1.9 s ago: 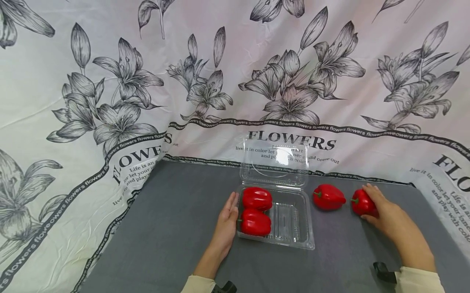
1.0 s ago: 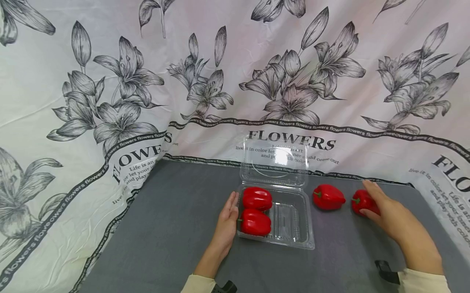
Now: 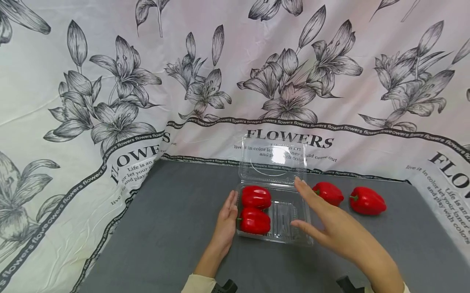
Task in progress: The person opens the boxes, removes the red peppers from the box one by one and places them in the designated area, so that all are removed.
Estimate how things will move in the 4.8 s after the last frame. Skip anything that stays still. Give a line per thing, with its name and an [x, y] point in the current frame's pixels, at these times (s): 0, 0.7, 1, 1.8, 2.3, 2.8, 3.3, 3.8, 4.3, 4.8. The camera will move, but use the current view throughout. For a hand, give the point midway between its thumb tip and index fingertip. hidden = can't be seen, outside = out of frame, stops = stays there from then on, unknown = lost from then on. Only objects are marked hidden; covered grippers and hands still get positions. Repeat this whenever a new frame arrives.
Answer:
right hand: [297, 202] [270, 211] [264, 215] [254, 219] [252, 219] [252, 217] [252, 216] [254, 216] stops

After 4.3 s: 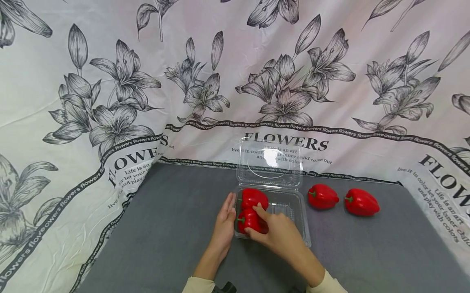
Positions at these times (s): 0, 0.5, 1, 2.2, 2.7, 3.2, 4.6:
red bell pepper: [253, 222] [253, 221] [254, 219] [270, 210] [282, 205] [293, 202] [316, 200]
right hand: [254, 217] [255, 217] [257, 215] [272, 206] [284, 202] [294, 199] [317, 196]

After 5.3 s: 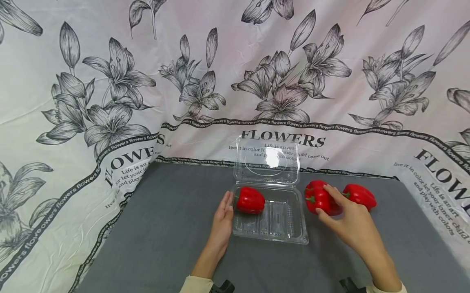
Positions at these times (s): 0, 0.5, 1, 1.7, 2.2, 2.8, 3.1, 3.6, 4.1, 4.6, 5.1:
red bell pepper: [324, 202] [328, 207] [328, 210] [327, 215] [326, 217] stops
right hand: [324, 198] [327, 205] [328, 208] [327, 212] [326, 213] [326, 214] [325, 213] [325, 211] [310, 202] [288, 195] [276, 194]

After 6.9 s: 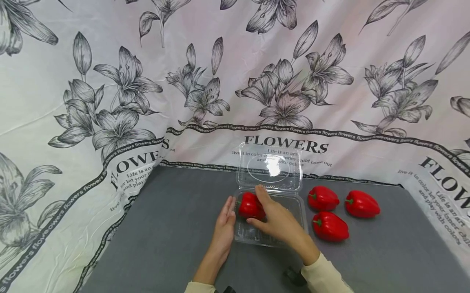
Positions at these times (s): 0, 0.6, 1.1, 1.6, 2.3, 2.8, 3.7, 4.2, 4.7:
red bell pepper: [252, 206] [252, 206] [253, 207] [253, 206] [253, 206] [254, 206] [260, 202] [263, 202] [266, 200]
right hand: [256, 202] [253, 203] [252, 203] [251, 202] [251, 203] [252, 203] [259, 199] [262, 199] [266, 199]

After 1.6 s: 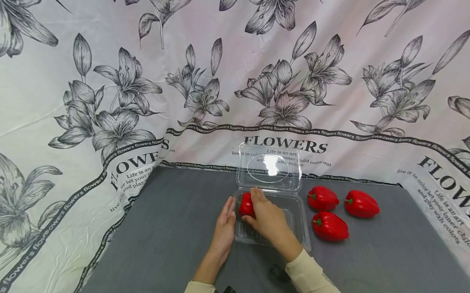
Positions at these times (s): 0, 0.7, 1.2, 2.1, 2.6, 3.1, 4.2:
red bell pepper: [253, 206] [253, 206] [253, 206] [260, 202] [263, 202] [266, 200] [273, 196]
right hand: [251, 202] [251, 203] [252, 203] [258, 199] [262, 199] [265, 199] [273, 195]

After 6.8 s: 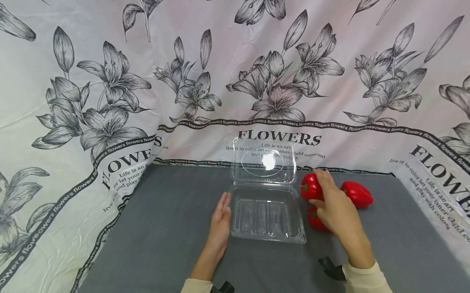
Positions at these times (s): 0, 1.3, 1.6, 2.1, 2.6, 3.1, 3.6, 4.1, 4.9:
red bell pepper: [314, 187] [342, 194] [348, 196] [354, 202] [358, 206] [361, 211] [363, 215] [360, 218] [359, 221]
right hand: [315, 186] [342, 191] [348, 194] [355, 199] [358, 203] [361, 207] [362, 211] [359, 214] [358, 216]

